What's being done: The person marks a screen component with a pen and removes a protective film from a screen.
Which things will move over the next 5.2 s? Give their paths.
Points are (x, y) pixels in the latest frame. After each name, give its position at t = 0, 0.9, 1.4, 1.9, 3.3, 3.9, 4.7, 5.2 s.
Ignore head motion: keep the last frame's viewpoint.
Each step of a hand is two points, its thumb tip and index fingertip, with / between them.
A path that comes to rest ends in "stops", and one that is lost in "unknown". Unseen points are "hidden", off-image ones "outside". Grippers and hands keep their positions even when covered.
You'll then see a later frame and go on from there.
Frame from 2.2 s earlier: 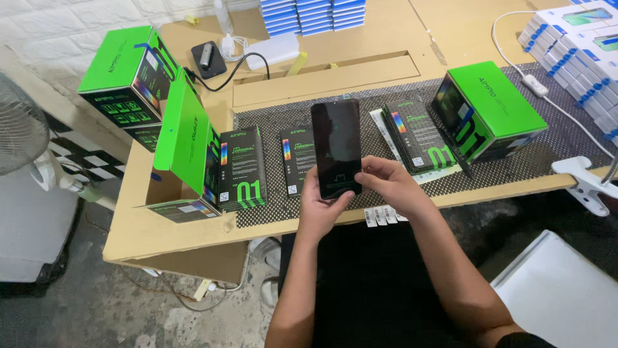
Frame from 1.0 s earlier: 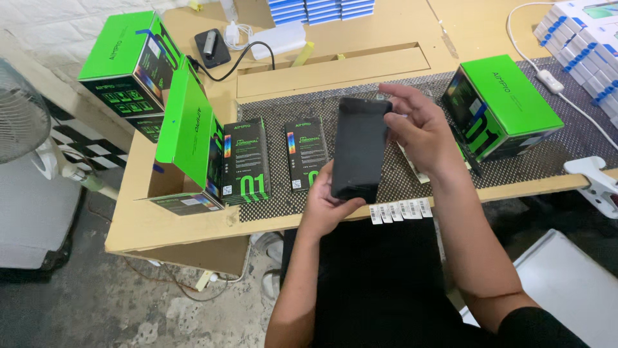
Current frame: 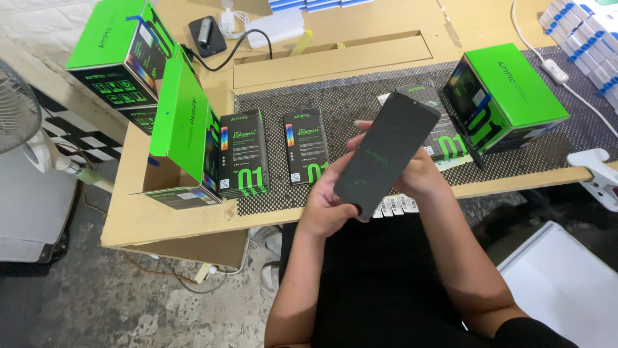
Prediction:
phone screen with orange flex cable: (386, 155) (361, 177) (360, 178) (384, 143) (315, 140) (334, 125) (330, 109) (331, 106)
left hand: (356, 210)/(348, 152) (345, 144)/(336, 122) (337, 141)/(341, 128) (361, 187)/(353, 158) (352, 181)/(325, 152) (325, 169)/(330, 135) (339, 185)/(324, 124) (346, 181)/(322, 110)
right hand: (378, 156)/(361, 125) (370, 190)/(358, 170) (374, 193)/(363, 174) (387, 163)/(384, 147) (357, 168)/(351, 151) (370, 162)/(366, 153) (372, 159)/(370, 141) (355, 181)/(349, 176)

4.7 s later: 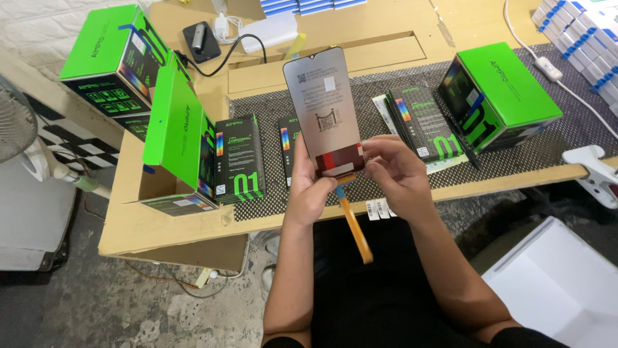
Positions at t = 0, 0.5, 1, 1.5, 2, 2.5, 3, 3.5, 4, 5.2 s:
phone screen with orange flex cable: (323, 114) (324, 111) (325, 96) (327, 110) (324, 117) (326, 120) (318, 125) (305, 124) (307, 126) (317, 128)
left hand: (335, 189)/(317, 128) (341, 186)/(315, 116) (326, 149)/(316, 95) (332, 160)/(318, 106) (331, 165)/(311, 112) (329, 164)/(315, 114) (318, 162)/(309, 118) (309, 169)/(291, 126) (315, 185)/(292, 127) (331, 192)/(305, 136)
right hand: (366, 163)/(364, 145) (350, 185)/(344, 180) (330, 178)/(331, 164) (337, 190)/(336, 171) (333, 192)/(330, 182) (334, 188)/(329, 184) (333, 188)/(329, 190) (339, 192)/(331, 194) (343, 196)/(333, 195) (359, 201)/(352, 206)

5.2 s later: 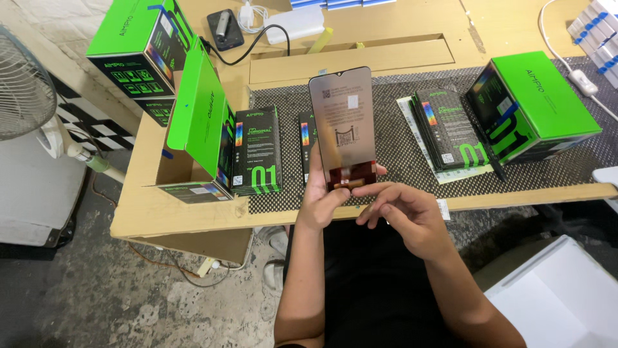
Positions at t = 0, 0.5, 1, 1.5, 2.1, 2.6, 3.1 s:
phone screen with orange flex cable: (344, 129) (341, 140) (347, 147) (346, 148) (347, 147) (341, 142) (345, 140)
small white barcode sticker: (444, 209) (444, 209) (444, 208) (460, 194) (344, 178) (337, 170) (339, 168)
left hand: (352, 195)/(330, 135) (352, 194)/(329, 140) (357, 211)/(333, 151) (352, 214)/(334, 152) (371, 228)/(336, 154) (373, 219)/(335, 150) (373, 215)/(337, 152)
right hand: (381, 207)/(374, 212) (475, 203)/(468, 202) (452, 214)/(443, 216) (467, 199)/(463, 201) (340, 177)/(358, 175) (332, 169)/(353, 169) (334, 168)/(355, 164)

